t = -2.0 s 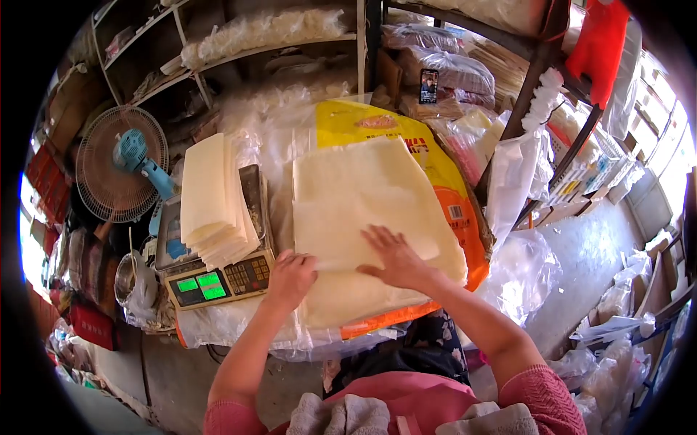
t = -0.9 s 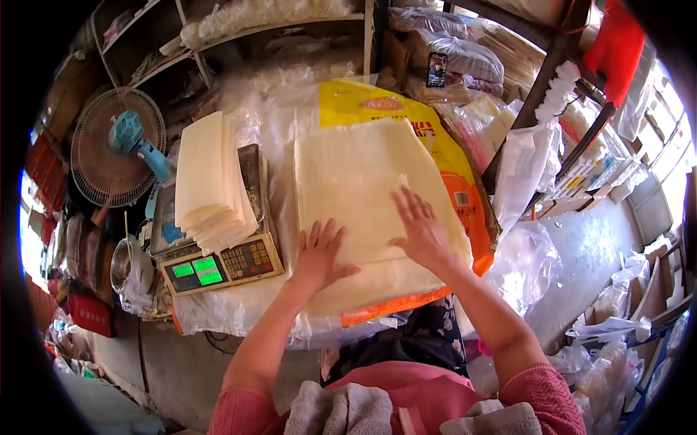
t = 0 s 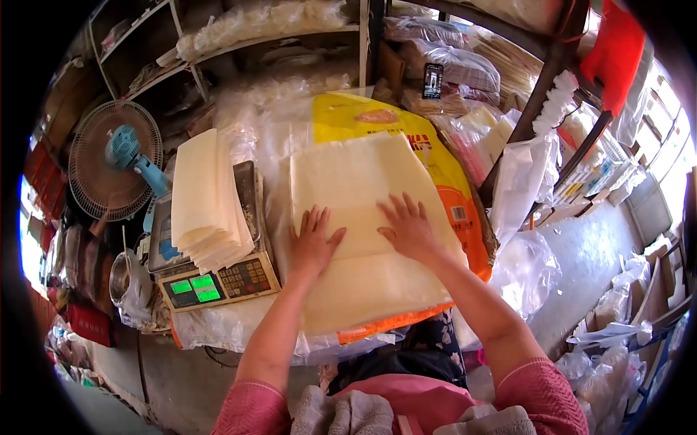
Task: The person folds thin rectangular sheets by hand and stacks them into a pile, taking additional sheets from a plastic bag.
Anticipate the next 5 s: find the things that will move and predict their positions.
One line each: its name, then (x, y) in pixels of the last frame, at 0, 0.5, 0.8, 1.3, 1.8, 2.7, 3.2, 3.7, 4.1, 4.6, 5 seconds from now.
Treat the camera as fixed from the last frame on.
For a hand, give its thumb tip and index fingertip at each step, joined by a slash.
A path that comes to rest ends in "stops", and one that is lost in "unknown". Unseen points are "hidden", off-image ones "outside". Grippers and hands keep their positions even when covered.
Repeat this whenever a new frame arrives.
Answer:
thin cream sheet: (357, 232) (328, 227) (184, 159) (191, 177) (209, 192) (197, 180) stops
thin cream sheet: hidden (362, 230) (362, 230) (362, 230) (362, 230) (360, 234) (366, 131) (366, 253) (365, 253) (364, 233) (365, 236)
left hand: (343, 233)/(323, 210) (322, 256)/(297, 223) (176, 197)/(164, 165) (195, 156)/(182, 143) (230, 175)/(214, 162) (336, 310)/(336, 292) (361, 308)/(357, 281) (308, 296)/(313, 287) (300, 288)/(306, 286) (342, 277)/(327, 245) (333, 282)/(328, 257)
right hand: (387, 229)/(388, 204) (361, 275)/(368, 247) (379, 279)/(381, 254) (382, 282)/(381, 256) (383, 282)/(380, 257) (362, 278)/(361, 259) (429, 207)/(402, 175) (431, 282)/(413, 272) (443, 277)/(435, 260) (424, 245)/(437, 233) (396, 265)/(396, 240)

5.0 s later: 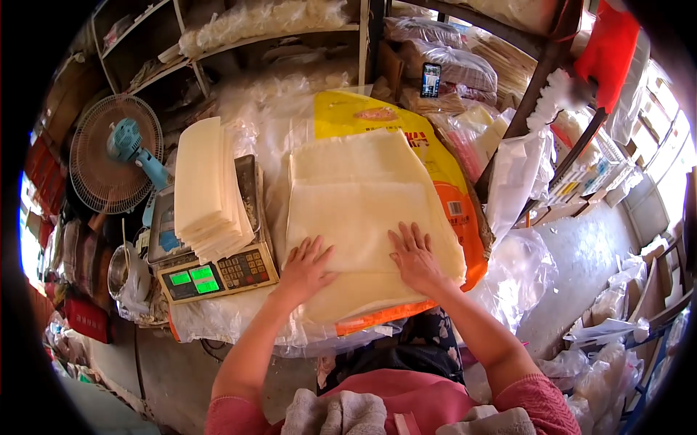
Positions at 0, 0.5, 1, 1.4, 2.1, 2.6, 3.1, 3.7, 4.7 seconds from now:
thin cream sheet: (363, 228) (354, 223) (356, 238) (355, 232) (364, 224) (335, 222) (198, 164) stops
thin cream sheet: hidden hidden hidden hidden hidden (352, 228) (352, 228) (352, 228) (356, 211)
left hand: (331, 273)/(327, 248) (301, 245)/(276, 223) (319, 267)/(305, 246) (347, 283)/(340, 245) (348, 229)/(328, 206) (337, 243)/(307, 219) (176, 186)/(172, 165) (274, 281)/(254, 258) (345, 296)/(339, 271)
right hand: (393, 257)/(394, 233) (372, 248)/(351, 231) (404, 259)/(405, 255) (391, 273)/(393, 226) (401, 216)/(409, 199) (368, 259)/(375, 234) (372, 270)/(374, 243) (344, 303)/(338, 290) (376, 262)/(362, 251)

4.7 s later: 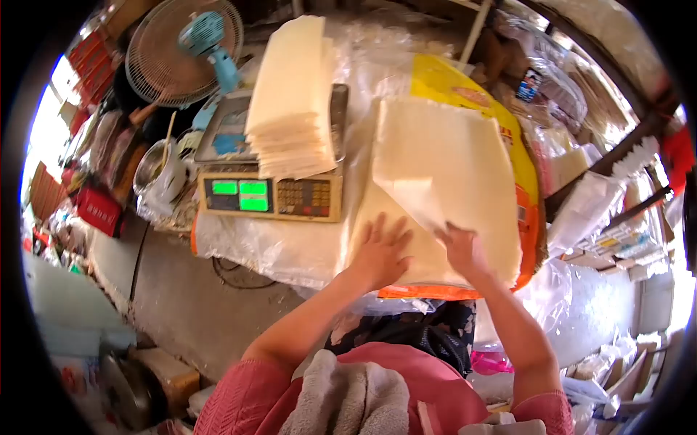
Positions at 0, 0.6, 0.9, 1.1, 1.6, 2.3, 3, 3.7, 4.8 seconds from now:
thin cream sheet: (446, 179) (464, 191) (454, 203) (452, 205) (445, 194) (463, 196) (437, 203) (444, 205) (445, 195)
left hand: (406, 260)/(408, 233) (388, 225)/(388, 190) (367, 226)/(374, 224) (367, 217)/(368, 218) (410, 225)/(408, 188) (383, 221)/(394, 199) (391, 226)/(389, 200) (396, 213)/(397, 191) (426, 222)/(412, 198)
right hand: (450, 236)/(438, 221) (469, 275)/(459, 256) (524, 266)/(516, 247) (513, 267)/(513, 243) (498, 232)/(504, 223) (442, 225)/(443, 194) (475, 242)/(475, 235) (479, 248)/(480, 221) (456, 227)/(468, 216)

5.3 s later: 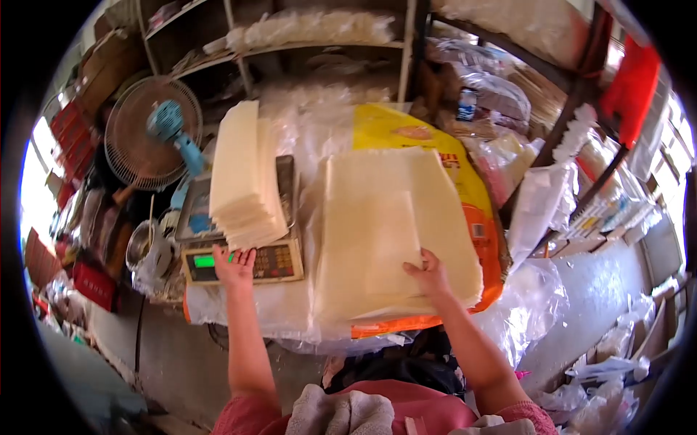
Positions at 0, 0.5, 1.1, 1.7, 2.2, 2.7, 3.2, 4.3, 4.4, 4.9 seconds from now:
thin cream sheet: (234, 154) (246, 175) (269, 190) hidden hidden hidden hidden hidden hidden hidden
thin cream sheet: (390, 241) (392, 237) (340, 149) hidden hidden hidden hidden hidden hidden hidden
stack of folded cream sheets: (246, 179) (255, 193) (272, 207) (415, 218) (408, 213) (408, 189) (422, 206) (416, 202) (411, 207) (414, 209)
left hand: (216, 245)/(228, 244) (229, 253)/(238, 242) (268, 266)/(269, 244) (378, 239)/(374, 217) (392, 203)/(404, 207) (374, 187)/(379, 187) (388, 217)/(395, 216) unknown
right hand: (403, 265)/(412, 249) (405, 263)/(413, 249) (386, 175)/(389, 135) (437, 232)/(434, 214) (443, 193)/(430, 190) (459, 187)/(444, 191) (448, 223)/(442, 207) (397, 242)/(398, 212) stops

